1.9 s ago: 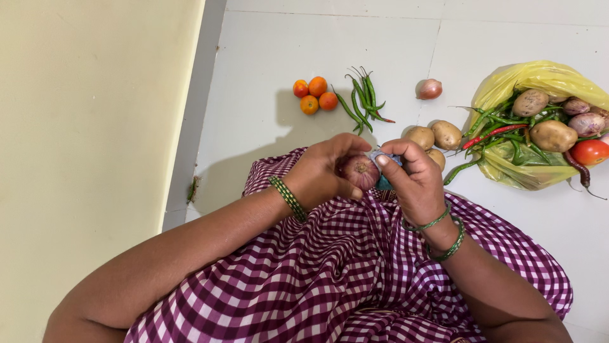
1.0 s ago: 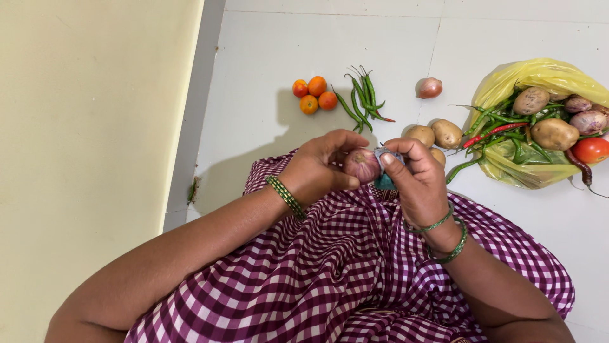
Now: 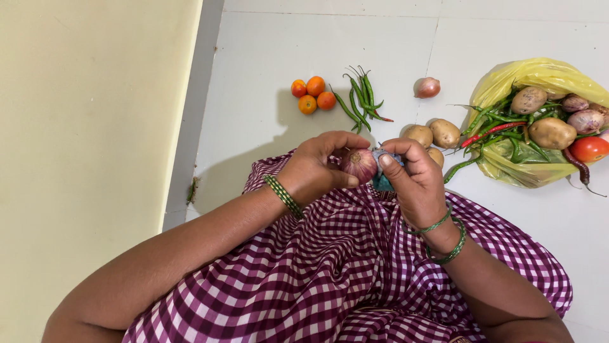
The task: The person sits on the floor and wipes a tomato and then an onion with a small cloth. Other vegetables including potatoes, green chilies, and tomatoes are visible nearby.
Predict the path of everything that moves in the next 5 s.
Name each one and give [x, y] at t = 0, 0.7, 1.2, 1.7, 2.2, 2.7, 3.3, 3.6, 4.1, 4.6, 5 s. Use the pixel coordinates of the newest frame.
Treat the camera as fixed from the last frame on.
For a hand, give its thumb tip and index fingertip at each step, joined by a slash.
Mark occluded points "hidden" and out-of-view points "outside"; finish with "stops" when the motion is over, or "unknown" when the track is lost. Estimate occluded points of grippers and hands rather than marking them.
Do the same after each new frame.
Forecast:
purple-red onion: [359, 166] [359, 178] [354, 168] [358, 169] [353, 171] [358, 171] [361, 176] [359, 167] [357, 176] [354, 168] [362, 176]
small blue-green cloth: [385, 166] [385, 167] [374, 173] [387, 168] [377, 176] [388, 169] [389, 167] [389, 168] [387, 172] [378, 171] [388, 169]
left hand: [356, 183]/[367, 145] [354, 196]/[369, 148] [354, 186]/[362, 155] [352, 187]/[365, 148] [359, 194]/[367, 147] [355, 193]/[362, 149] [353, 192]/[370, 157] [355, 188]/[367, 145] [355, 201]/[372, 146] [358, 192]/[365, 153] [356, 197]/[372, 147]
right hand: [385, 159]/[380, 152] [379, 163]/[377, 157] [366, 176]/[375, 165] [381, 162]/[381, 156] [365, 177]/[374, 165] [381, 163]/[382, 158] [382, 160]/[382, 156] [381, 159]/[385, 155] [376, 167]/[379, 159] [369, 173]/[377, 163] [380, 163]/[381, 158]

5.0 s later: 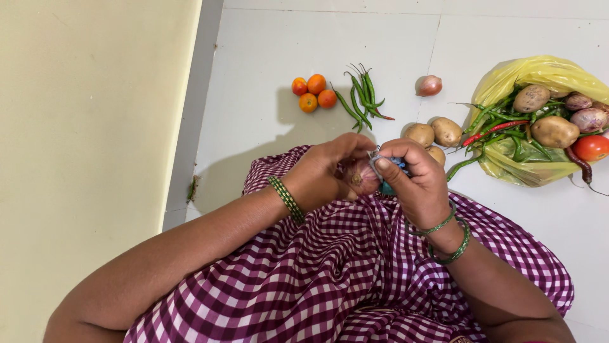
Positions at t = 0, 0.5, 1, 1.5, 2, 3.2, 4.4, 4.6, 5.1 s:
purple-red onion: [362, 176] [352, 166] [355, 171] [353, 173] [362, 167] [355, 172] [358, 177] [359, 172] [354, 178]
small blue-green cloth: [388, 170] [377, 172] [384, 171] [372, 168] [390, 167] [377, 170] [381, 171] [384, 170] [362, 175]
left hand: [356, 197]/[372, 147] [361, 190]/[362, 157] [354, 190]/[364, 145] [357, 196]/[363, 166] [357, 184]/[362, 152] [361, 197]/[363, 162] [359, 202]/[372, 153] [356, 196]/[368, 137] [351, 199]/[366, 141]
right hand: [380, 163]/[380, 158] [366, 174]/[374, 164] [378, 163]/[377, 159] [361, 179]/[370, 170] [382, 161]/[381, 158] [362, 177]/[371, 166] [374, 166]/[376, 158] [377, 162]/[377, 154] [367, 184]/[363, 180]

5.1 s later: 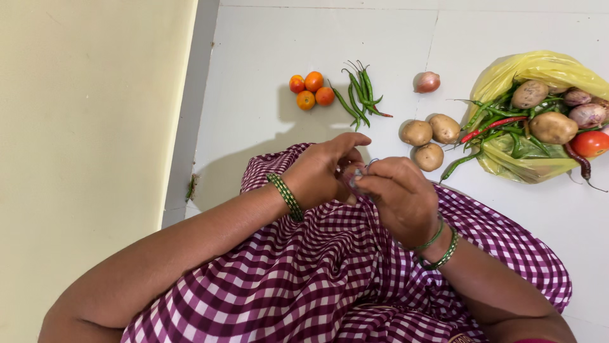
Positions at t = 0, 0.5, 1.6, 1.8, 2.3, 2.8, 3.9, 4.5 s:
purple-red onion: [354, 177] [362, 175] [359, 166] [350, 172] [369, 153] [458, 93] [450, 90] [450, 90]
small blue-green cloth: [363, 174] [386, 172] [377, 178] [370, 170] [393, 156] [472, 100] [546, 91] [608, 144]
left hand: [351, 199]/[367, 141] [355, 197]/[369, 130] [357, 188]/[359, 125] [354, 203]/[353, 132] [351, 209]/[353, 138] [336, 203]/[342, 158] [332, 209]/[340, 168] [336, 208]/[345, 173]
right hand: [367, 184]/[364, 180] [378, 163]/[378, 155] [385, 159]/[377, 151] [368, 178]/[359, 150] [370, 167]/[372, 142] [453, 106]/[471, 90] [542, 102]/[547, 82] [585, 142]/[601, 127]

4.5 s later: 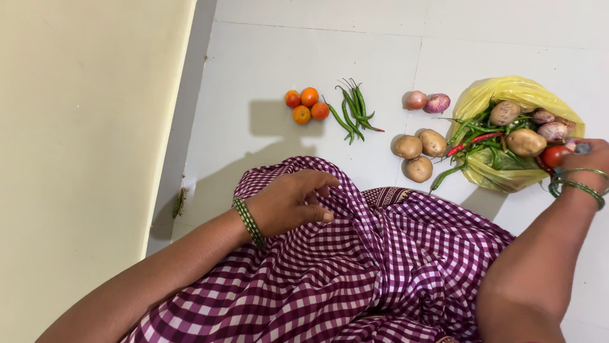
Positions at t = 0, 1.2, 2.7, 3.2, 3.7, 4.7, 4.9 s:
small blue-green cloth: [581, 149] [506, 118] [335, 184] [345, 172] [353, 172] stops
pale onion with pink patch: [553, 131] [485, 118] [315, 189] [323, 175] [337, 189] [340, 176] [335, 168]
left hand: [330, 218]/[337, 183] [335, 196]/[341, 182] [334, 195]/[333, 182] [332, 174]/[331, 162] [341, 188]/[340, 171] [341, 176]/[336, 156] [337, 170]/[332, 152]
right hand: [560, 147]/[574, 133] [488, 114]/[500, 101] [341, 196]/[332, 168] [347, 187]/[345, 168] [360, 173]/[354, 166] [363, 167]/[357, 159] [351, 174]/[356, 162]

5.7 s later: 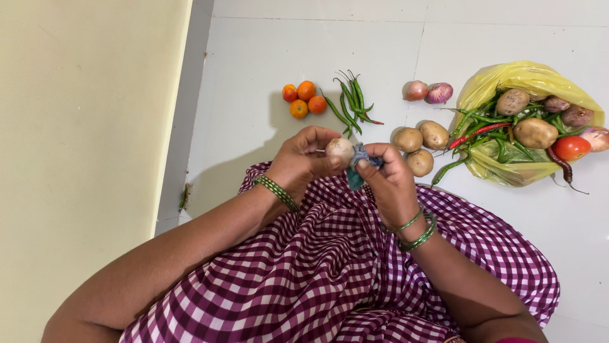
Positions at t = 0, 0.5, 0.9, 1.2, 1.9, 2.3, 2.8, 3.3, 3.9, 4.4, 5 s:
pale onion with pink patch: [340, 152] [347, 169] [340, 150] [342, 164] [339, 149] [344, 167] [340, 150] [346, 168] [338, 150] [345, 165] [341, 153]
left hand: [342, 163]/[338, 141] [345, 180]/[352, 153] [340, 158]/[339, 136] [342, 172]/[349, 148] [340, 157]/[341, 134] [343, 174]/[352, 149] [342, 159]/[342, 134] [342, 176]/[353, 150] [342, 159]/[342, 133] [341, 174]/[351, 144] [341, 167]/[346, 138]

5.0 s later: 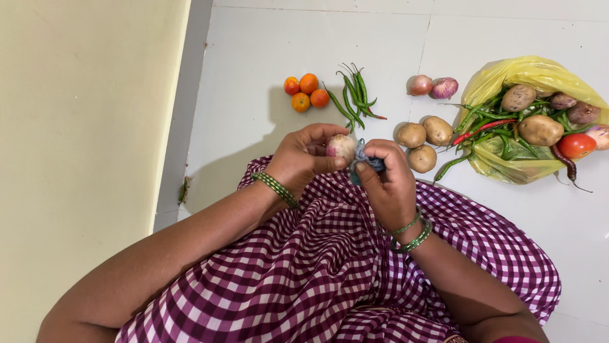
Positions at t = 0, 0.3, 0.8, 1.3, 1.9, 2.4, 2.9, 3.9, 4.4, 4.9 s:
pale onion with pink patch: [342, 150] [343, 164] [344, 151] [342, 160] [340, 144] [344, 165] [342, 148] [342, 146] [342, 162] [350, 153]
left hand: [342, 164]/[347, 135] [343, 175]/[351, 148] [339, 161]/[344, 133] [341, 171]/[346, 146] [342, 157]/[342, 129] [342, 175]/[351, 148] [341, 159]/[343, 132] [339, 158]/[341, 131] [339, 173]/[350, 146] [342, 164]/[350, 135]
right hand: [359, 163]/[366, 151] [363, 163]/[365, 152] [369, 154]/[363, 149] [358, 167]/[365, 156] [365, 156]/[361, 150] [362, 161]/[364, 150] [367, 154]/[363, 148] [365, 154]/[360, 148] [360, 161]/[365, 151] [376, 151]/[370, 144]

